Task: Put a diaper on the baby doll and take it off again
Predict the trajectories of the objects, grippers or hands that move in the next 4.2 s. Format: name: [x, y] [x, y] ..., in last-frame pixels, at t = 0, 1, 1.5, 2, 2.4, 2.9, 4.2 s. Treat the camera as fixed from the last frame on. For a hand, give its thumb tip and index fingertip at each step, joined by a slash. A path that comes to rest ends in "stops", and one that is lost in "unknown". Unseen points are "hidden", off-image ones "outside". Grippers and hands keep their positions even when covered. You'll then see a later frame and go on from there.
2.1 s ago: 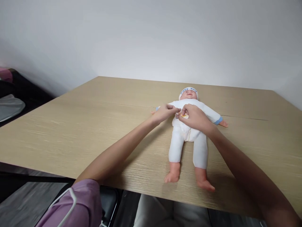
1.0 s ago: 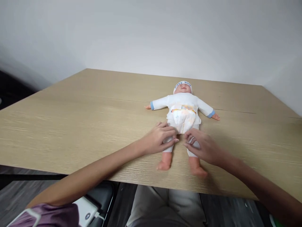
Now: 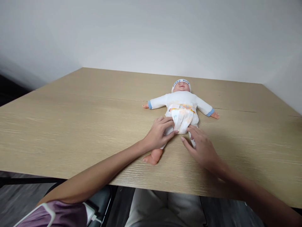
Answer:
left hand: [179, 132]/[174, 132] [176, 130]/[172, 126] [177, 126]/[175, 125] [176, 126]/[173, 126] [178, 128]/[173, 129] [178, 126]/[174, 129] [167, 106]/[162, 103]
right hand: [183, 137]/[184, 135] [188, 129]/[190, 129] [186, 129]/[185, 129] [184, 131]/[187, 133] [185, 130]/[187, 135] [185, 129]/[188, 134] [201, 109]/[201, 106]

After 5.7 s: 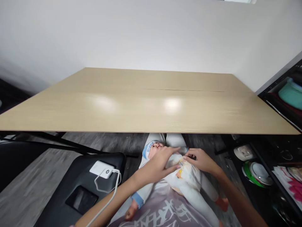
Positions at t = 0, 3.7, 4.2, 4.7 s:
baby doll in white outfit: [180, 173] [166, 179] [177, 159] [179, 131]
white diaper with orange print: [184, 173] [173, 138] stops
left hand: [177, 167]/[178, 150] [175, 225]/[181, 184] [153, 153]/[145, 135] [157, 123]/[158, 113]
right hand: [184, 157]/[185, 161] [162, 152]/[159, 148] [188, 131]/[184, 125] [196, 120]/[196, 117]

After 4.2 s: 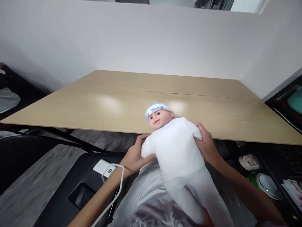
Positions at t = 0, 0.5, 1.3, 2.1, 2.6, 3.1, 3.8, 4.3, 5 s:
baby doll in white outfit: [180, 163] [182, 134] [175, 98] [177, 92] [177, 89] stops
white diaper with orange print: [176, 141] [176, 141] [176, 141] [176, 141] [176, 141] [178, 154] [182, 144] [181, 142] [178, 136]
left hand: [156, 155]/[149, 137] [161, 125]/[163, 116] [162, 92]/[157, 89] [158, 91]/[155, 85] [175, 153]/[178, 148] [182, 148]/[181, 150] [179, 146]/[179, 142] [178, 144]/[176, 146] [168, 111]/[181, 104]
right hand: [192, 135]/[188, 129] [200, 125]/[200, 121] [191, 97]/[191, 94] [192, 96]/[197, 88] [192, 145]/[189, 142] [183, 147]/[182, 150] [182, 148]/[184, 140] [189, 139]/[195, 136] [178, 132]/[172, 121]

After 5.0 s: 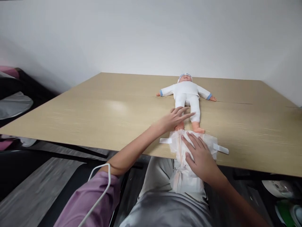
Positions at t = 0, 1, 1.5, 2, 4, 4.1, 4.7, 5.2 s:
baby doll in white outfit: [186, 96] [186, 88] [182, 85] [185, 91] [186, 102] stops
white diaper with orange print: [189, 159] [188, 131] [186, 114] [186, 116] [185, 96] [185, 98] [186, 109] [186, 112]
left hand: [176, 123]/[192, 114] [201, 91]/[205, 81] [199, 89]/[202, 79] [188, 109]/[194, 102] [182, 86]/[180, 90] [182, 87]/[180, 93] [172, 95]/[173, 93] [199, 104]/[198, 101]
right hand: [188, 153]/[181, 138] [180, 116]/[179, 109] [183, 99]/[182, 95] [197, 107]/[193, 99] [192, 87]/[191, 91] [192, 90]/[191, 94] [204, 105]/[207, 108] [204, 110]/[210, 115]

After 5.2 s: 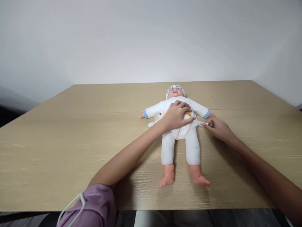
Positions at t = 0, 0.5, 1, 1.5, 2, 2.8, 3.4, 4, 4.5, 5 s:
left hand: [196, 119]/[194, 114] [193, 122]/[191, 108] [179, 111]/[182, 102] [157, 123]/[154, 124] [163, 114]/[158, 121] [175, 124]/[167, 112] [171, 129]/[172, 124] [182, 139]/[175, 139] [180, 138]/[178, 138] [179, 138]/[175, 134]
right hand: [201, 124]/[209, 127] [184, 111]/[190, 114] [191, 127]/[185, 114] [173, 119]/[174, 119] [167, 119]/[172, 118] [172, 114]/[180, 116] [182, 125]/[182, 126] [187, 140]/[190, 142] [187, 143]/[187, 138] [185, 139]/[189, 135]

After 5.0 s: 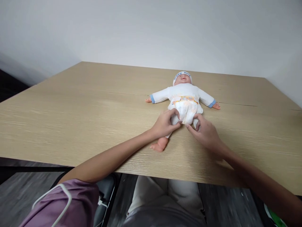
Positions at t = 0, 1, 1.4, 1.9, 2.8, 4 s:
baby doll in white outfit: [184, 105] [184, 105] [184, 105] [185, 108] outside outside
white diaper with orange print: [185, 110] [185, 111] [185, 112] [186, 112] outside outside
left hand: [182, 123]/[178, 119] [182, 115]/[177, 116] [171, 111]/[171, 107] [169, 99]/[164, 93] unknown
right hand: [187, 125]/[191, 122] [192, 118]/[195, 121] [205, 116]/[203, 115] [200, 101]/[202, 95] [209, 221]/[195, 201] [201, 218]/[194, 201]

